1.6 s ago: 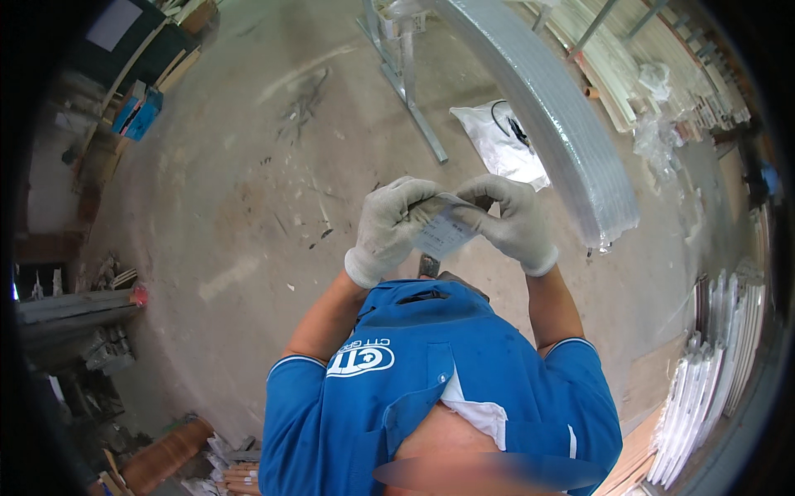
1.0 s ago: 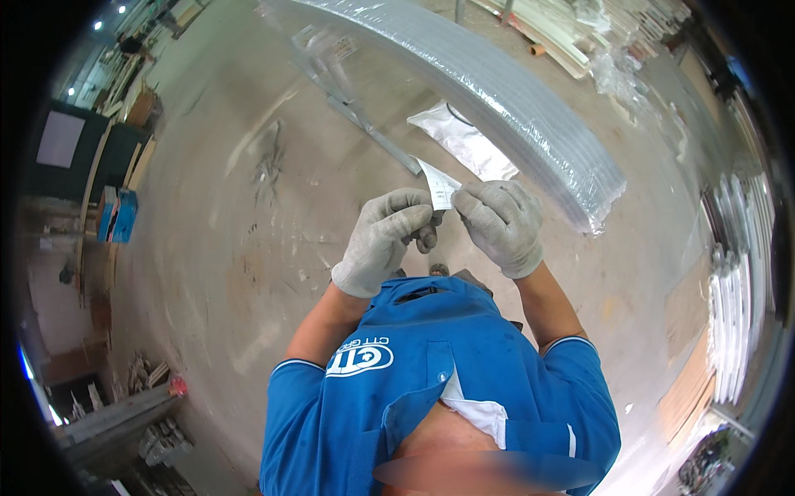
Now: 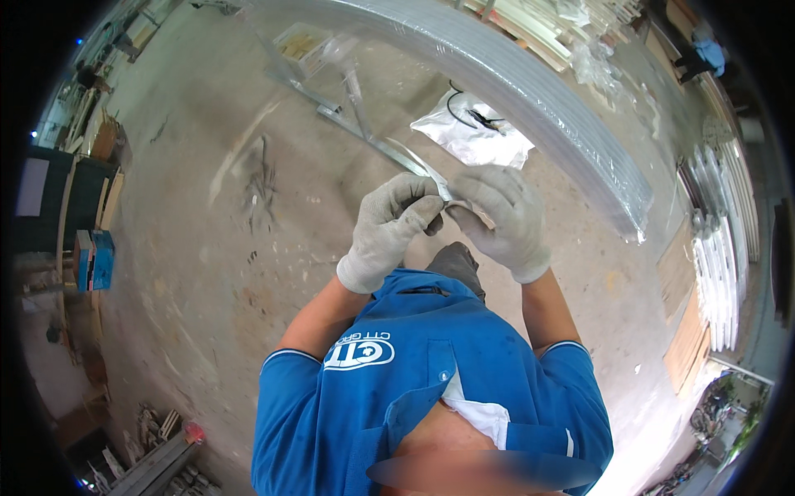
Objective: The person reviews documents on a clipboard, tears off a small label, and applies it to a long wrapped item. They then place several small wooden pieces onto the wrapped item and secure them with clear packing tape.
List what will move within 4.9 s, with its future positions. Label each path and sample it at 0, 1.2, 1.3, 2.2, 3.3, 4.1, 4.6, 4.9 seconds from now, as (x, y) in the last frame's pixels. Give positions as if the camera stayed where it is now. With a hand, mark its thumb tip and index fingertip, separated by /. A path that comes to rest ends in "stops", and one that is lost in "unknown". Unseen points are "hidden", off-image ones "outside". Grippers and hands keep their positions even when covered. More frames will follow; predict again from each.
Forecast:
white printed label sheet: (429, 176) (468, 156) (465, 155) (426, 144) (385, 133) (374, 144) stops
left hand: (438, 203)/(442, 201) (480, 199)/(483, 191) (478, 200)/(481, 192) (448, 188)/(453, 179) (407, 178)/(409, 172) (380, 183)/(387, 184) (385, 182)/(389, 181) (385, 177)/(389, 177)
right hand: (462, 199)/(465, 184) (500, 196)/(497, 188) (497, 196)/(494, 188) (461, 185)/(463, 177) (422, 172)/(419, 165) (401, 180)/(397, 177) stops

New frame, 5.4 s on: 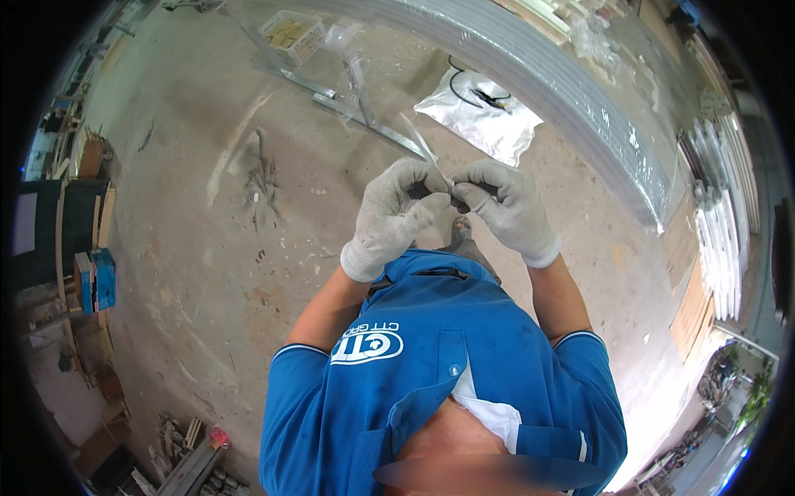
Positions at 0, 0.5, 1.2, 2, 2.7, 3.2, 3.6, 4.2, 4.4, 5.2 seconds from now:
white printed label sheet: (424, 148) (435, 183) (448, 188) (448, 175) (439, 177) (433, 171) (422, 162) (418, 166) (458, 110) (575, 102)
left hand: (442, 199)/(440, 185) (424, 179)/(424, 176) (448, 202)/(442, 182) (449, 214)/(433, 167) (455, 221)/(429, 166) (451, 211)/(425, 154) (436, 187)/(425, 142) (418, 130)/(413, 123) (464, 83)/(464, 81) (588, 110)/(584, 129)
right hand: (457, 192)/(450, 185) (449, 192)/(457, 167) (465, 181)/(469, 161) (480, 187)/(487, 161) (453, 202)/(447, 180) (450, 190)/(442, 168) (430, 203)/(429, 163) (489, 94)/(451, 70) (549, 77)/(482, 41) (573, 114)/(608, 109)

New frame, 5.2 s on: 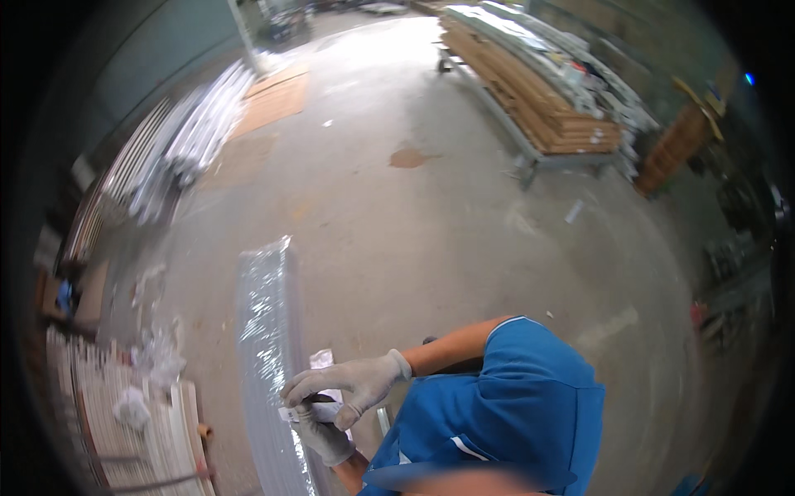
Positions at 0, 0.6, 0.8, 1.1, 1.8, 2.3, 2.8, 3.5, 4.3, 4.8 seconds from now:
white printed label sheet: (298, 414) (453, 271) (511, 208) (534, 163) (504, 94) (525, 89) (508, 83) (452, 103) (474, 144) (474, 204)
roll of clear stretch film: (580, 98) (580, 98) (580, 98) (580, 98) (580, 98) (580, 98) (580, 98) (569, 73) (470, 77) (347, 165)
grey work glove: hidden hidden hidden hidden hidden hidden hidden (435, 97) (450, 142) (447, 227)
left hand: (295, 403)/(306, 388) (446, 244)/(445, 240) (512, 186)/(509, 184) (531, 141)/(534, 146) (507, 80)/(510, 84) (531, 79)/(533, 82) (506, 71)/(510, 76) (432, 92)/(438, 93) (449, 143)/(448, 145) (445, 223)/(443, 223)
right hand: (341, 432)/(289, 402) (509, 262)/(477, 226) (549, 195)/(519, 176) (561, 157)/(541, 148) (523, 85)/(512, 88) (529, 79)/(532, 70) (524, 79)/(518, 77) (574, 84)/(576, 74) (481, 82)/(472, 75) (368, 159)/(350, 156)

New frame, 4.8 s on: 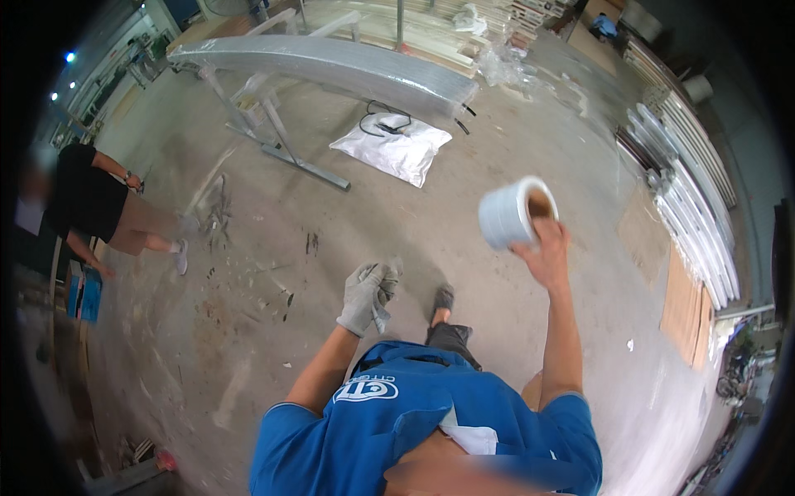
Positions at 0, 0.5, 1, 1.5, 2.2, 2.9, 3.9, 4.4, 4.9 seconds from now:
white printed label sheet: (380, 319) (357, 134) (358, 45) (349, 43) (343, 45) (344, 40) (357, 32) (366, 31) (369, 32)
roll of clear stretch film: (518, 215) (424, 42) (399, 42) (396, 17) stops
grey work glove: (389, 280) (382, 114) (359, 77) (351, 50) stops
left hand: (383, 264)/(388, 268) (346, 92)/(353, 98) (358, 43)/(357, 43) (337, 22)/(356, 27) (336, 39)/(339, 41) (331, 38)/(333, 29) (321, 39)/(326, 33) (328, 34)/(333, 28) (326, 37)/(355, 37)
right hand: (515, 248)/(528, 226) (430, 66)/(429, 49) (411, 70)/(409, 49) (355, 47)/(360, 45) (352, 42)/(351, 45) (347, 42)/(355, 42) (397, 31)/(392, 23) (411, 30)/(405, 22) (383, 33)/(383, 24)

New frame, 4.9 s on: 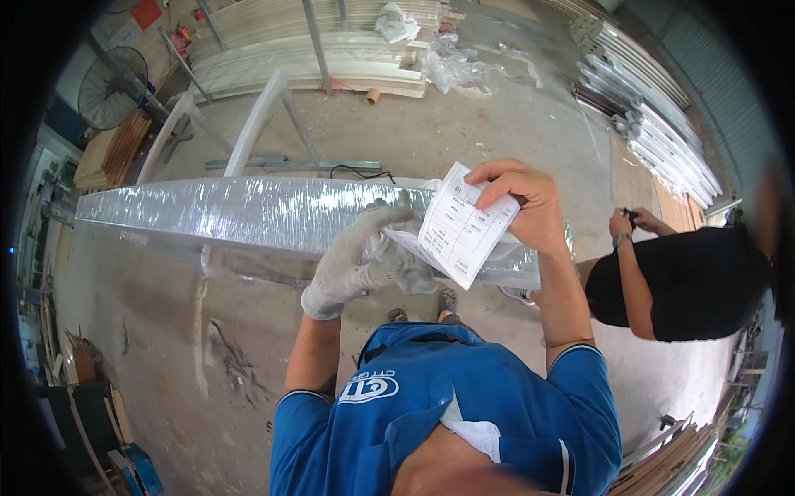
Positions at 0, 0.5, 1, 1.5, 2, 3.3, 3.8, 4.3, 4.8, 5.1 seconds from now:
white printed label sheet: (462, 227) (464, 226) (459, 263) (510, 250) (564, 221) (544, 210) (544, 214) (539, 221) (541, 218) (535, 209)
left hand: (404, 289)/(407, 213) (415, 261)/(424, 243) (413, 293)/(421, 281) (472, 293)/(470, 273) (530, 252)/(528, 238) (508, 253)/(506, 234) (510, 265)/(508, 250) (503, 268)/(500, 258) (508, 262)/(506, 246) (511, 260)/(508, 245)
right hand: (477, 213)/(482, 203) (480, 213)/(484, 205) (491, 214)/(477, 167) (514, 246)/(510, 190) (579, 217)/(588, 162) (581, 186)/(583, 147) (577, 187)/(580, 150) (574, 192)/(578, 155) (575, 185)/(586, 156) (543, 243)/(547, 235)

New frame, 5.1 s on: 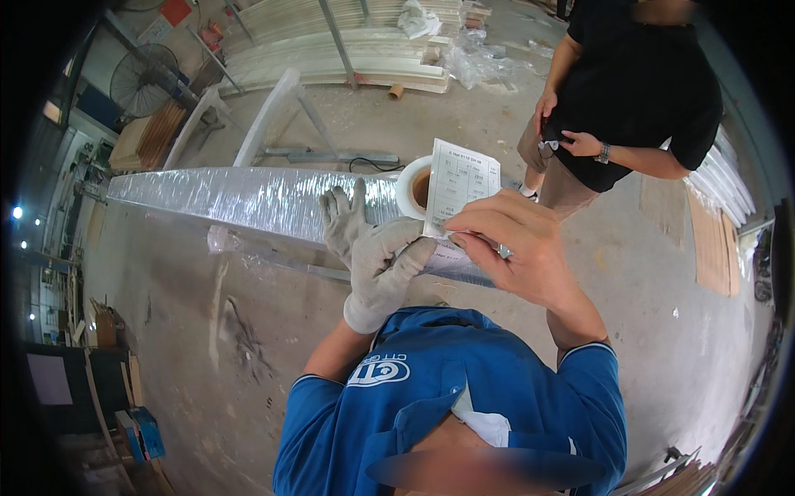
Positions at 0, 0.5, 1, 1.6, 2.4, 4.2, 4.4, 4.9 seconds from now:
white printed label sheet: (461, 193) (472, 206) (491, 254) (469, 247) (460, 278) (466, 240) (462, 234) (460, 225)
left hand: (433, 249)/(434, 233) (442, 264)/(442, 245) (420, 243)/(431, 228) (422, 236)/(436, 236) (446, 265)/(450, 248) (443, 265)/(451, 259) (443, 260)/(450, 252) (444, 255)/(452, 250)
right hand: (468, 232)/(465, 222) (474, 208)/(488, 130) (487, 239)/(470, 159) (491, 217)/(493, 177) (472, 251)/(465, 241) (470, 264)/(461, 254) (468, 259)/(459, 248) (465, 256)/(459, 245)

